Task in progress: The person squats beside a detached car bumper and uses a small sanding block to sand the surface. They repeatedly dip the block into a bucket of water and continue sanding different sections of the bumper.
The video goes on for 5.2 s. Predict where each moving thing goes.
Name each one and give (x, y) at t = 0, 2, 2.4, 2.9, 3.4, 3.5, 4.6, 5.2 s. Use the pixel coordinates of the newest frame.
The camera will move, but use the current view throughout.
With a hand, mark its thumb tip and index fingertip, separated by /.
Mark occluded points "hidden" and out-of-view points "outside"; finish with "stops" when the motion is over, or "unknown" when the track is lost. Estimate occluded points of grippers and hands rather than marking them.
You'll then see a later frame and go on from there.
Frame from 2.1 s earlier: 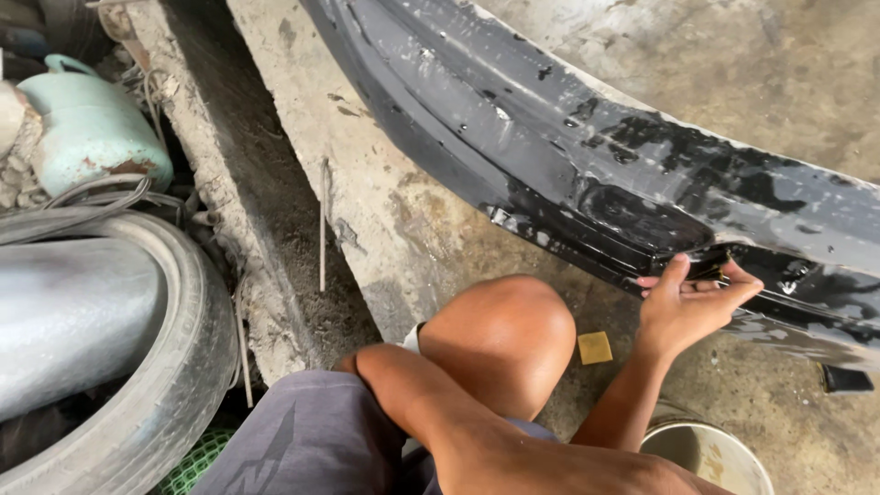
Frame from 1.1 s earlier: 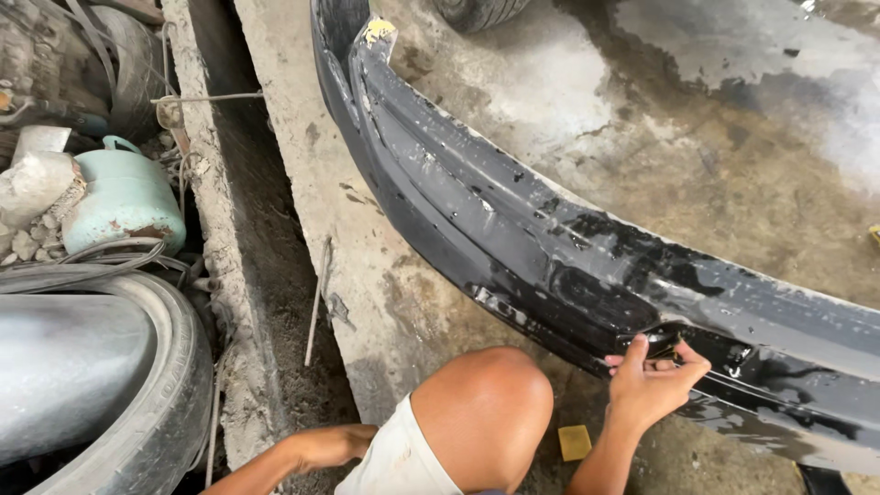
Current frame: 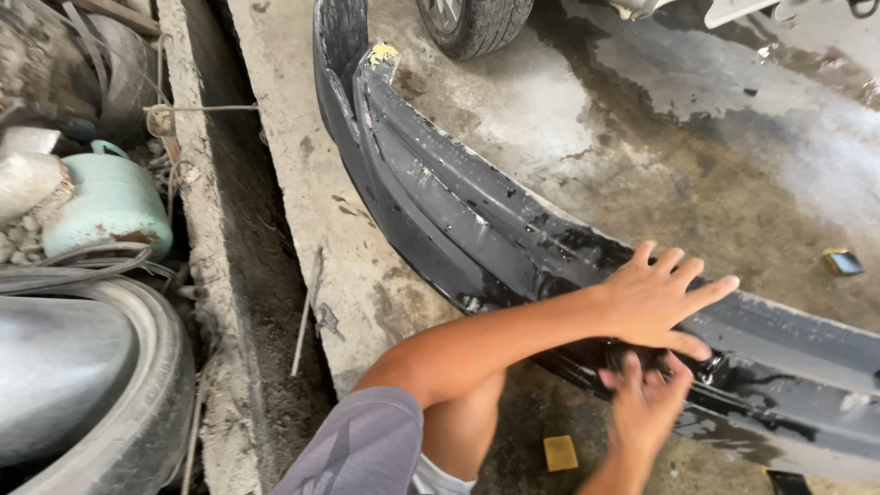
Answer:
small black sanding block: (646, 364) hidden (734, 398) (684, 359) hidden hidden (643, 359) (626, 364)
left hand: (697, 359)/(732, 284) (740, 367)/(744, 310) (738, 346)/(745, 308) (735, 340)/(741, 301) (736, 343)/(743, 302) (737, 343)/(743, 301) (728, 340)/(735, 296) (723, 343)/(730, 298)
right hand: (640, 370)/(676, 365) outside (713, 406)/(756, 405) (664, 342)/(675, 360) (670, 341)/(672, 358) (669, 347)/(672, 358) (638, 352)/(653, 345) (614, 358)/(636, 355)

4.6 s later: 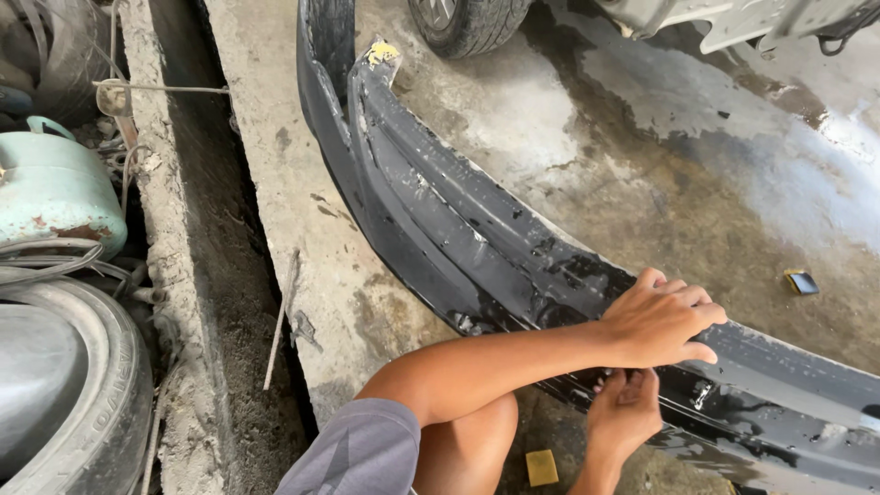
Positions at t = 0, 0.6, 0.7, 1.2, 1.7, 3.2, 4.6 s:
small black sanding block: (626, 377) (609, 381) (596, 379) (618, 378) (630, 379) (550, 359) (505, 340)
left hand: (711, 363)/(719, 320) (705, 365)/(713, 322) (706, 364)/(712, 320) (707, 363)/(713, 319) (707, 363)/(715, 319) (651, 349)/(663, 304) (659, 338)/(662, 291)
right hand: (621, 370)/(636, 364) (597, 374)/(618, 372) (595, 373)/(618, 372) (622, 375)/(637, 372) (624, 377)/(652, 368) (559, 361)/(574, 359) (507, 335)/(519, 337)

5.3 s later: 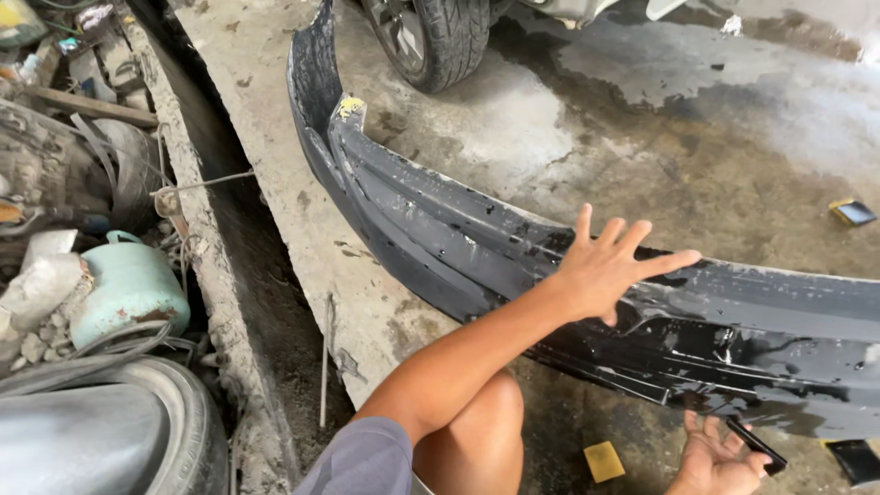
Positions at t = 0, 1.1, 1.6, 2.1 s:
small black sanding block: (755, 445) outside outside (818, 400)
right hand: (791, 455)/(765, 409) outside outside (814, 394)/(858, 403)

